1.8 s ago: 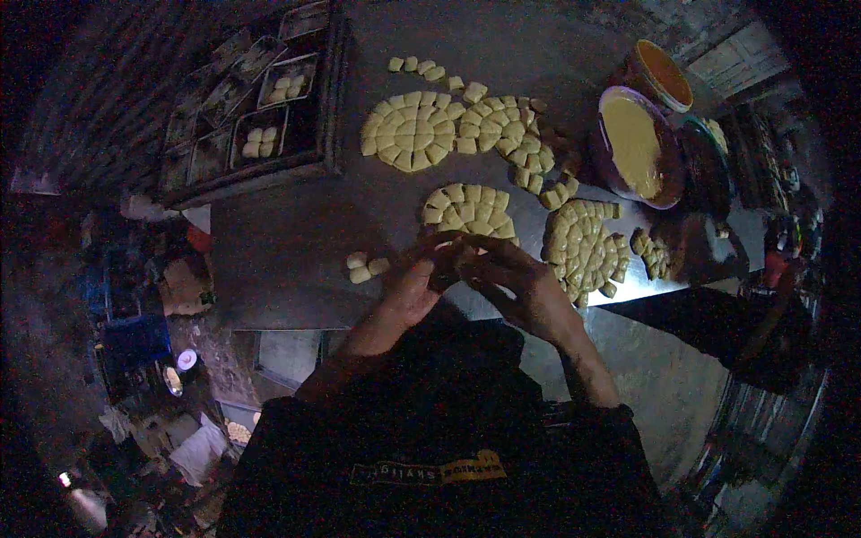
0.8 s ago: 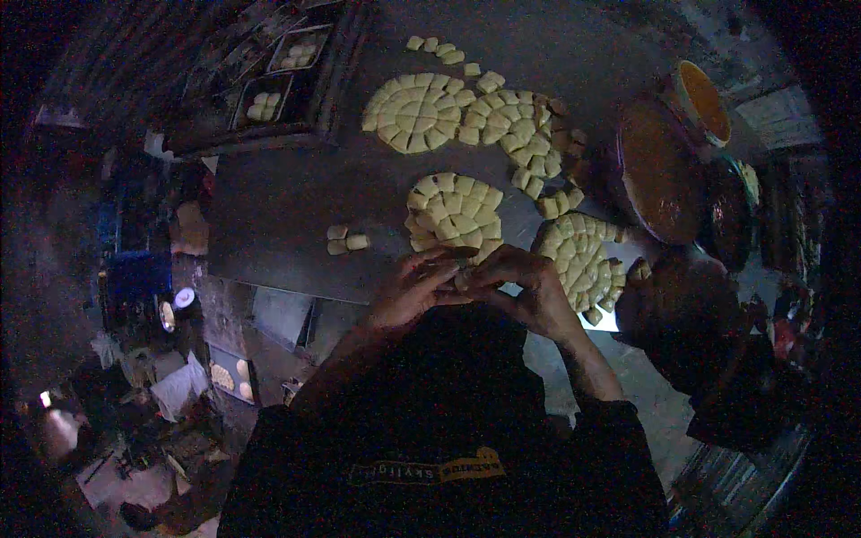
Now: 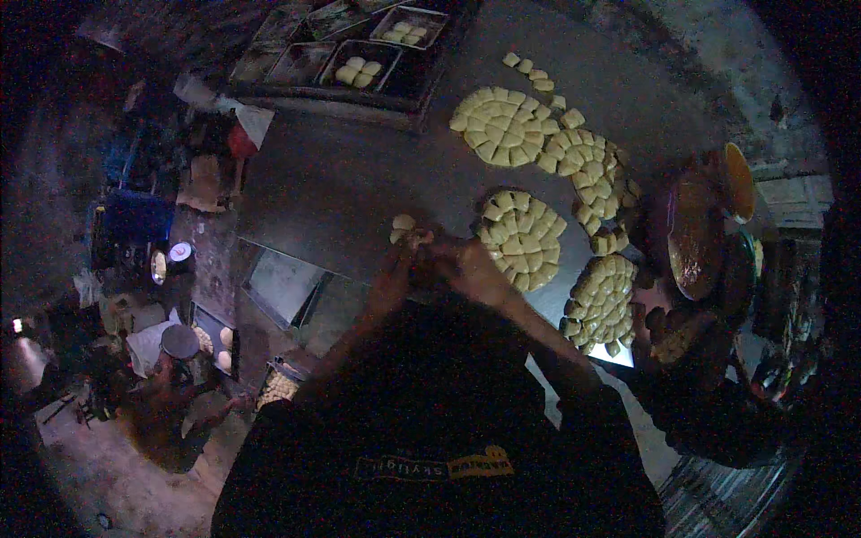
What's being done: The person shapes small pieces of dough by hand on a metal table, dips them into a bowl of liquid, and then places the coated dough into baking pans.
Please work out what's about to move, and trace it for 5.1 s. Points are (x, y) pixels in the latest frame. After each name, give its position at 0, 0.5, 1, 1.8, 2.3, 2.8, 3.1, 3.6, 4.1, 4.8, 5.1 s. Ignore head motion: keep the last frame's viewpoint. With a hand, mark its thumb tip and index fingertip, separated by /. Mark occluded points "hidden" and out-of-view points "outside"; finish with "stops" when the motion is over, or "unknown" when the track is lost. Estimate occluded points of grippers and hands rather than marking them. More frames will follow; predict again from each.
cluster of shaped dough buns: (402, 229) (413, 226) (363, 167) (304, 70) stops
small dough piece: (558, 102) (558, 102) (558, 102) (562, 97) (443, 210) (568, 323) (568, 365) (683, 251) (664, 243) (540, 249) (507, 255)
left hand: (414, 248)/(424, 240) (416, 245)/(414, 211) (341, 242)/(331, 205) (302, 262)/(290, 238) (425, 229)/(429, 209) (580, 354)/(599, 331) (573, 391)/(618, 368) (609, 319)/(592, 243) (538, 281)/(535, 242) (520, 257)/(521, 242) (490, 254)/(497, 234)
right hand: (441, 268)/(433, 248) (425, 238)/(425, 217) (358, 171)/(355, 151) (555, 67)/(563, 62) (450, 228)/(452, 198) (564, 334)/(585, 312) (588, 373)/(581, 367) (678, 245)/(677, 241) (664, 251)/(666, 235) (548, 260)/(552, 233) (523, 281)/(521, 254)

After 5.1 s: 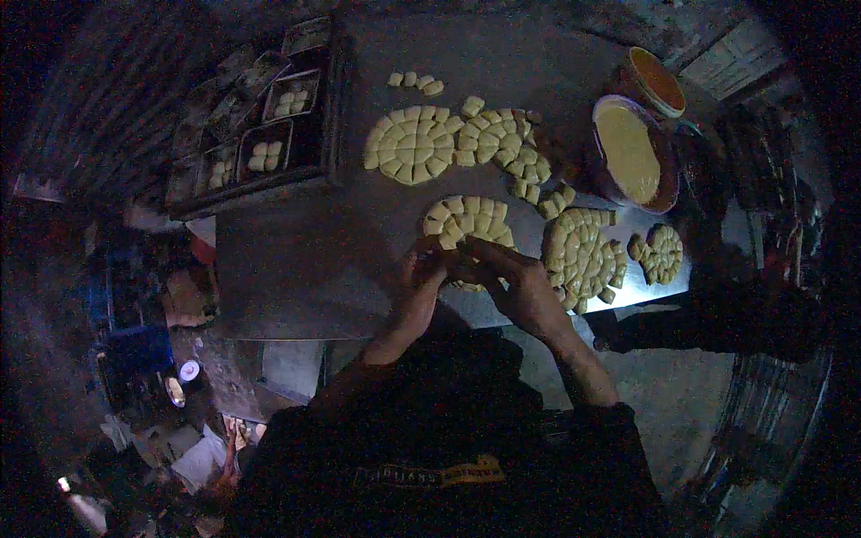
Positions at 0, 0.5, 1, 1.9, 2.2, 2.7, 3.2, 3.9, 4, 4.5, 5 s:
small dough piece: (456, 261) (492, 288) (507, 284) (394, 291) (387, 275) stops
small dough piece: hidden hidden hidden hidden hidden (466, 160) (463, 254) (619, 319) (619, 322) hidden hidden
left hand: (443, 266)/(442, 246) (495, 297)/(494, 279) (500, 272)/(501, 264) (370, 295)/(362, 283) (315, 275)/(318, 265) (380, 259)/(387, 251) (448, 260)/(448, 247) (620, 343)/(647, 310) (624, 334)/(647, 295) (535, 263)/(508, 223) (525, 258)/(524, 250)
right hand: (478, 278)/(465, 255) (510, 291)/(509, 280) (530, 290)/(526, 277) (413, 302)/(394, 273) (385, 283)/(379, 268) (461, 166)/(464, 159) (460, 267)/(464, 245) (618, 321)/(605, 322) (623, 320)/(606, 318) (673, 181)/(676, 183) (676, 175)/(675, 169)

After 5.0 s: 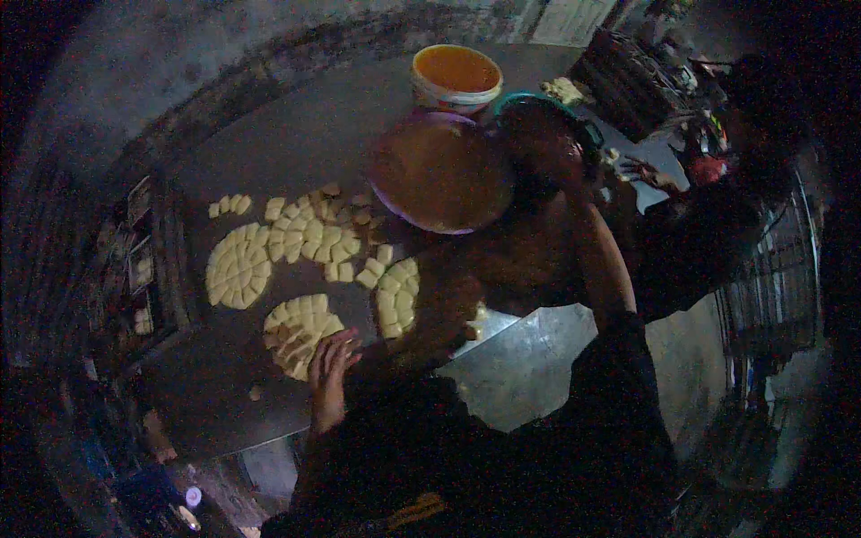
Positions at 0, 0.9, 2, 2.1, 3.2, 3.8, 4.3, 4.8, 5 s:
small dough piece: hidden (243, 392) (295, 399) (293, 398) (263, 379) (249, 382) stops
small dough piece: hidden hidden hidden hidden (293, 328) (344, 292) (359, 319) (385, 385) (390, 344)
left hand: (339, 345)/(345, 333) (263, 379)/(261, 362) (331, 402)/(319, 373) (330, 402)/(317, 376) (285, 391)/(267, 369) (342, 342)/(329, 320) (351, 332)/(349, 314) (422, 393)/(429, 357) (408, 352)/(405, 325)
right hand: (510, 163)/(512, 155) (280, 391)/(249, 379) (320, 397)/(303, 384) (319, 400)/(300, 387) (291, 335)/(278, 324) (356, 285)/(352, 269) (369, 331)/(367, 305) (398, 389)/(385, 372) (409, 326)/(400, 327)

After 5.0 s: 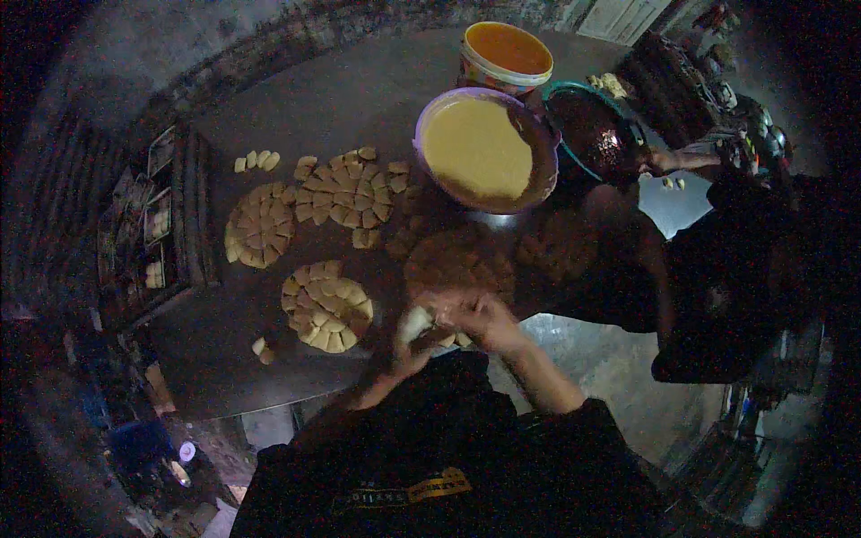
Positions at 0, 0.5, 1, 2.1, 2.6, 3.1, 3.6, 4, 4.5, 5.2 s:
small dough piece: (417, 321) (467, 183) (380, 251) (297, 354) (292, 357) (278, 383) (261, 353) stops
small dough piece: hidden hidden hidden hidden hidden hidden hidden hidden (358, 266) (403, 293)
left hand: (435, 331)/(434, 303) (392, 300)/(373, 271) (353, 304)/(367, 285) (322, 353)/(316, 336) (305, 349)/(315, 331) (313, 375)/(310, 362) (289, 357)/(266, 326) (275, 362)/(262, 339) (347, 319)/(336, 293) (393, 303)/(387, 281)
right hand: (441, 305)/(430, 304) (472, 168)/(476, 163) (401, 227)/(402, 232) (340, 352)/(335, 338) (338, 356)/(317, 344) (314, 394)/(293, 385) (284, 349)/(269, 340) (279, 343)/(267, 333) (360, 266)/(359, 243) (406, 304)/(409, 277)

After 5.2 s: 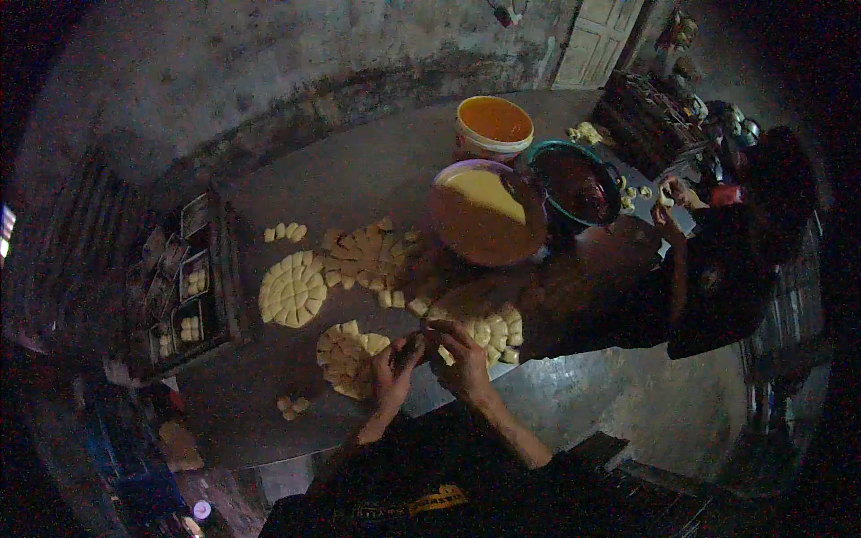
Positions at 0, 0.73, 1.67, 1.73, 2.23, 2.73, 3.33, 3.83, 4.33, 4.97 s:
small dough piece: (289, 413) (289, 413) (289, 413) (289, 413) (289, 413) (289, 413) (289, 413) (289, 413) (289, 413) (218, 376)
small dough piece: (284, 402) (284, 402) (284, 402) (284, 402) (284, 402) (284, 402) (284, 402) (284, 402) (284, 402) (212, 365)
small dough piece: (300, 403) (300, 403) (300, 403) (300, 403) (300, 403) (300, 403) (300, 403) (300, 403) (300, 403) (227, 371)
small dough piece: (426, 342) (463, 290) (466, 135) (488, 137) (426, 328) (358, 377) (319, 413) (330, 424) (317, 424) (224, 373)
left hand: (418, 350)/(410, 333) (473, 325)/(445, 287) (381, 361)/(368, 347) (399, 345)/(389, 330) (399, 328)/(406, 313) (361, 381)/(354, 371) (307, 423)/(306, 412) (324, 435)/(324, 412) (310, 419)/(315, 411) (262, 434)/(261, 423)
right hand: (429, 350)/(431, 326) (482, 282)/(470, 281) (469, 138)/(463, 136) (491, 139)/(485, 135) (428, 290)/(422, 297) (381, 382)/(348, 365) (325, 419)/(313, 408) (336, 432)/(326, 420) (333, 432)/(314, 425) (308, 407)/(290, 395)

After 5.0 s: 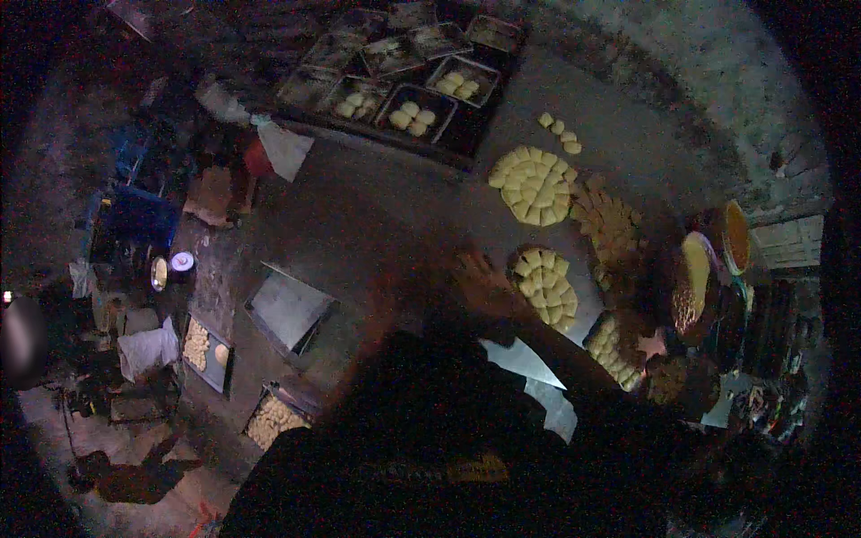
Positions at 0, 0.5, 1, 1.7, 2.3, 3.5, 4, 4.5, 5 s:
small dough piece: (419, 192) (391, 116) (386, 62) stops
small dough piece: (416, 175) (385, 103) (382, 54) stops
small dough piece: (433, 197) (400, 124) (396, 61) stops
small dough piece: (424, 194) (391, 96) (392, 53) stops
small dough piece: hidden hidden hidden (576, 275) (631, 361) (671, 309) (571, 315) (534, 315) (567, 336)
left hand: (393, 277)/(391, 261) (346, 262)/(353, 252) (324, 275)/(331, 264) (535, 303)/(541, 282) (627, 363)/(636, 347) (600, 340)/(595, 306) (558, 305)/(562, 299) (519, 307)/(527, 291) (560, 339)/(560, 326)
right hand: (454, 288)/(448, 263) (389, 93)/(391, 87) (396, 66)/(395, 52) (579, 271)/(590, 257) (623, 371)/(641, 360) (687, 307)/(681, 293) (596, 312)/(585, 304) (550, 337)/(560, 308) (576, 349)/(582, 332)

